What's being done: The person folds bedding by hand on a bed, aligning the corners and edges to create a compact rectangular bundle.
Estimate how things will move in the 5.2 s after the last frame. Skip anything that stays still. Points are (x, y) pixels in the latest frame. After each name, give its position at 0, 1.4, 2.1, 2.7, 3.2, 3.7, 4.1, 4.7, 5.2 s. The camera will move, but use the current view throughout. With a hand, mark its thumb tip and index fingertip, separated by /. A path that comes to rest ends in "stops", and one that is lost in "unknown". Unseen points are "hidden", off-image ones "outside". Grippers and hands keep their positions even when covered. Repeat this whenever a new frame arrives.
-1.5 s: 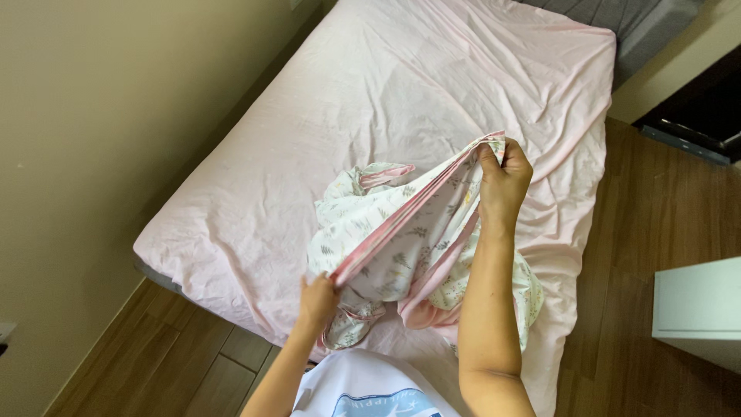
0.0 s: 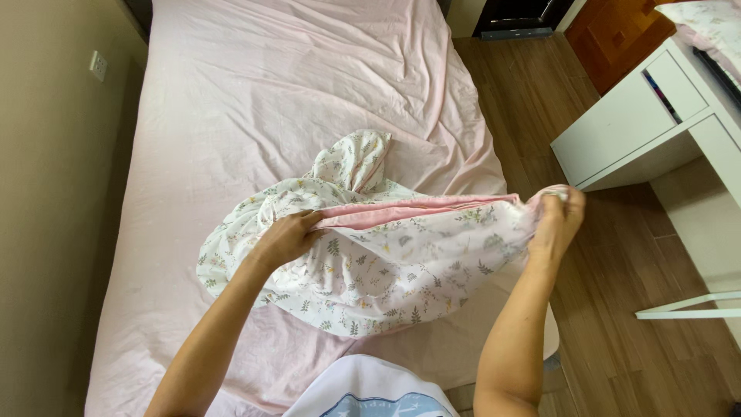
white floral sheet with pink lining: (365, 249) (362, 270) (357, 260) (362, 264) (353, 342) outside outside outside outside
left hand: (325, 232)/(326, 219) (308, 270)/(312, 263) (265, 240)/(251, 241) (233, 263)/(243, 261) (134, 373)/(154, 356) outside outside outside outside
right hand: (550, 188)/(550, 188) (518, 266)/(519, 252) (514, 262)/(519, 251) (501, 287)/(501, 272) (540, 369)/(546, 354) outside unknown

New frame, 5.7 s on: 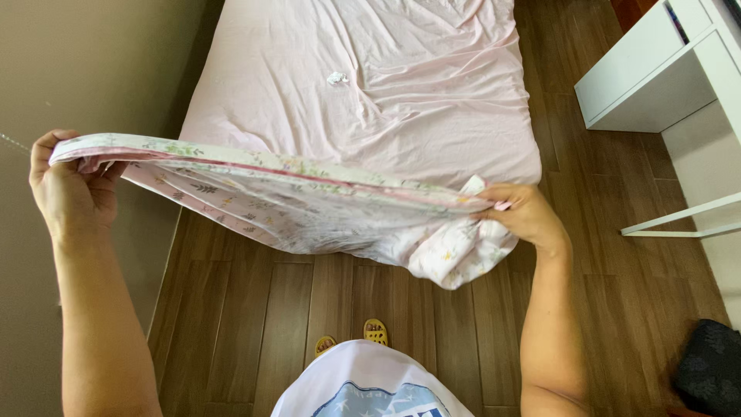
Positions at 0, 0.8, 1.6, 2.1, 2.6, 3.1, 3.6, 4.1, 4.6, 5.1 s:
white floral sheet with pink lining: (318, 208) (351, 239) (347, 247) (342, 250) (342, 249) (290, 260) (259, 267) (283, 224) (304, 175) (336, 130)
left hand: (79, 154)/(71, 134) (157, 171)/(153, 150) (196, 164)/(206, 175) (314, 203)/(318, 207) (299, 227)/(307, 204) (209, 230)/(212, 201) (140, 255)/(127, 224) (105, 229)/(109, 221) (110, 133)/(132, 132) (183, 52)/(190, 47)
right hand: (475, 217)/(471, 196) (563, 158)/(553, 172) (478, 158)/(481, 155) (356, 202)/(363, 198) (370, 177)/(362, 175) (348, 243)/(357, 202) (384, 216)/(383, 216) (420, 143)/(416, 123) (482, 116)/(483, 82) (501, 74)/(509, 52)

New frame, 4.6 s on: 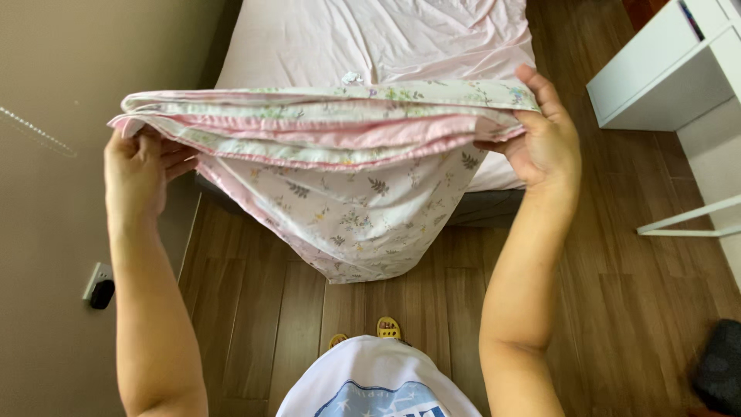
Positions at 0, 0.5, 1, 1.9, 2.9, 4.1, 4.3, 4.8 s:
white floral sheet with pink lining: (336, 168) (364, 122) (384, 30) (385, 113) (377, 142) (393, 118) (403, 78) (417, 66)
left hand: (143, 127)/(164, 125) (213, 44)/(219, 39) outside (311, 110)/(309, 106) (345, 126)/(310, 134) (329, 105)/(331, 104) (333, 52)/(332, 50) (355, 32)/(354, 29)
right hand: (517, 107)/(520, 71) (533, 63)/(542, 40) outside (460, 106)/(459, 100) (415, 121)/(434, 123) (467, 102)/(468, 95) (491, 57)/(495, 47) (496, 36)/(499, 24)

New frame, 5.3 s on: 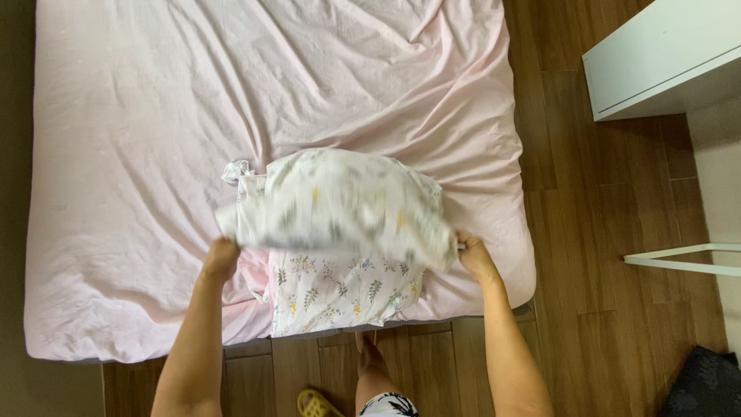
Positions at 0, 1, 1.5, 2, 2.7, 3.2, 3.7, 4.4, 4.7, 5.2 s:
white floral sheet with pink lining: (342, 237) (349, 245) (345, 242) (343, 257) (438, 335) outside outside outside outside outside
left hand: (239, 243)/(243, 239) (317, 249)/(272, 231) (308, 244)/(258, 235) (276, 238)/(280, 250) (326, 247)/(333, 267) (598, 304)/(566, 325) outside outside outside outside
right hand: (452, 241)/(445, 234) (390, 251)/(411, 226) (390, 239)/(437, 220) (397, 247)/(423, 224) (536, 376)/(605, 359) outside outside outside outside outside

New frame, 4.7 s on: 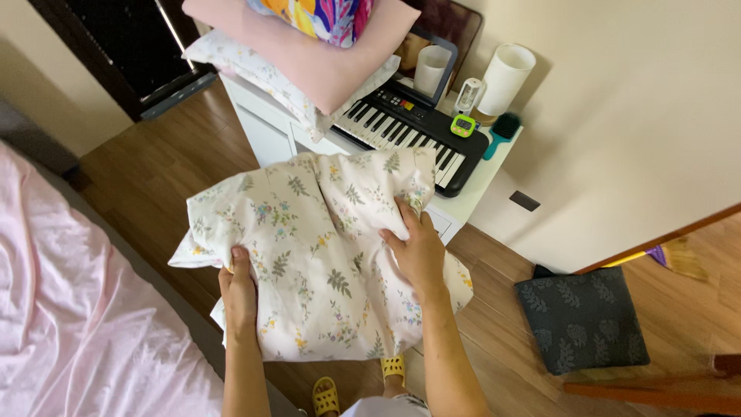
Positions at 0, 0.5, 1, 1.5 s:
white floral sheet with pink lining: (324, 255) (364, 199) (368, 127) (372, 76)
left hand: (239, 248)/(254, 263) (306, 194)/(312, 198) (369, 119)/(360, 111) (381, 72)/(381, 58)
right hand: (380, 234)/(399, 199) (410, 179)/(422, 151) (405, 124)/(421, 99) (398, 92)/(418, 75)

